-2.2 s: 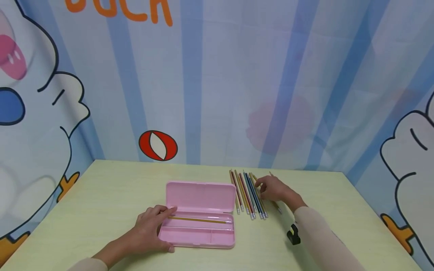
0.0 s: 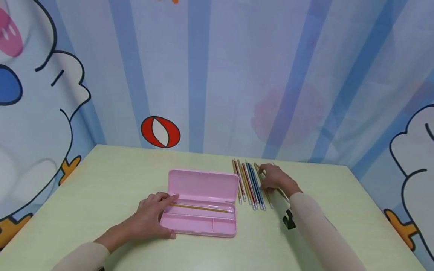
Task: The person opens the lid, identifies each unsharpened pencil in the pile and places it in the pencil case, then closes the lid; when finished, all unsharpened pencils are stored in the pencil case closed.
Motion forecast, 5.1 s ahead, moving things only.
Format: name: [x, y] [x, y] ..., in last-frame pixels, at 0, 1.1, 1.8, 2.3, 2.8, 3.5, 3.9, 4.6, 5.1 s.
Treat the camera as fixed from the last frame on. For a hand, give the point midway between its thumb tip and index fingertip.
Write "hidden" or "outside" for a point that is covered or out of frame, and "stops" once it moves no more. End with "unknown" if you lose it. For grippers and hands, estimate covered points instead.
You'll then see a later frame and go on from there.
yellow unsharpened pencil: [264, 185] [266, 182] [265, 180] [261, 179] [244, 184] [217, 201] [207, 209] [199, 215] [201, 213]
right hand: [256, 177] [257, 175] [256, 173] [252, 174] [237, 179] [213, 194] [203, 202] [194, 204] [209, 203]

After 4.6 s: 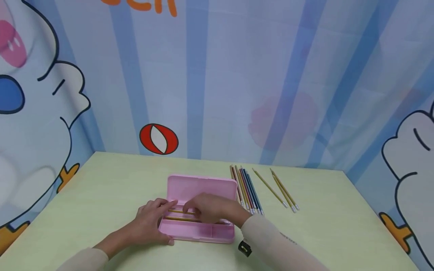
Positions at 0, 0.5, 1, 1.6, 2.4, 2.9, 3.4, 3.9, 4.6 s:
teal sharpened pencil: [255, 192] [255, 192] [255, 192] [256, 193] [259, 194] [260, 193] [261, 193] [265, 194] [266, 193]
right hand: [192, 209] [207, 208] [241, 190] [248, 183] [247, 186] [249, 186] [250, 184] [251, 181] [250, 184]

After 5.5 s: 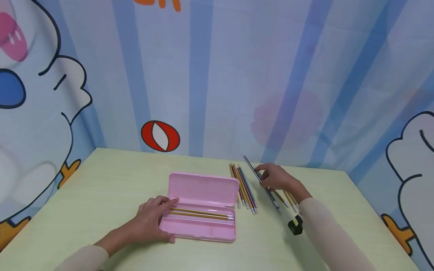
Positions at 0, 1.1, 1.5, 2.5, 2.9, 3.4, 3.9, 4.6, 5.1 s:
dark blue and yellow striped pencil: [262, 184] [239, 177] [228, 187] [201, 216] [199, 219] stops
right hand: [254, 174] [234, 172] [223, 182] [201, 210] [198, 211] [216, 214] [243, 184] [242, 179] [249, 185]

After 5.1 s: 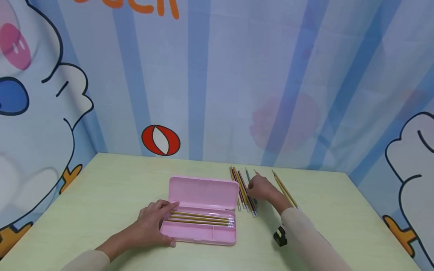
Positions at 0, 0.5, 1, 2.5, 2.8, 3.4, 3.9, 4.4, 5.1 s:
teal sharpened pencil: [252, 190] [256, 191] [261, 193] stops
red striped pencil: [247, 193] [247, 193] [248, 193] [253, 192] [255, 188] [258, 180] [256, 179] [252, 182] [239, 195]
right hand: [249, 188] [246, 182] [244, 183] [249, 185] [250, 184] [249, 171] [247, 170] [243, 171] [230, 184]

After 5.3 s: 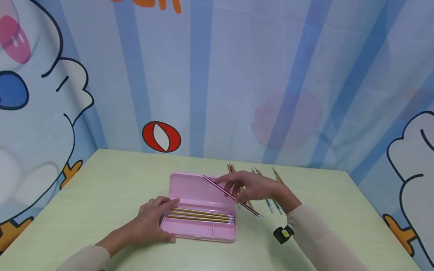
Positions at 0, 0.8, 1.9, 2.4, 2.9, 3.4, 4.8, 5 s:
red striped pencil: [233, 196] [209, 210] [200, 215] [200, 220] stops
yellow sharpened pencil: [244, 190] [244, 190] [244, 190] [244, 190] [244, 190] [244, 190] [259, 191] hidden
right hand: [224, 188] [205, 204] [199, 210] [204, 203] [228, 176] [239, 174] [241, 183] [239, 183]

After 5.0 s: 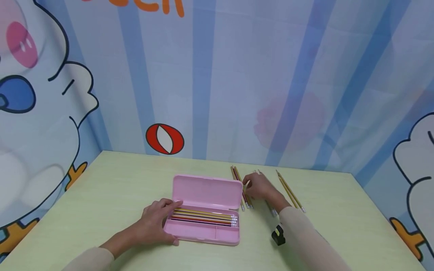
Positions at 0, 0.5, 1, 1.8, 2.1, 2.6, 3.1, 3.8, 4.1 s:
yellow unsharpened pencil: [244, 188] [246, 187] [247, 187] [248, 187] [254, 188] [253, 180] [257, 174] [256, 178] [250, 177]
right hand: [243, 185] [243, 185] [247, 182] [246, 183] [253, 183] [248, 175] [251, 168] [248, 168] [243, 170]

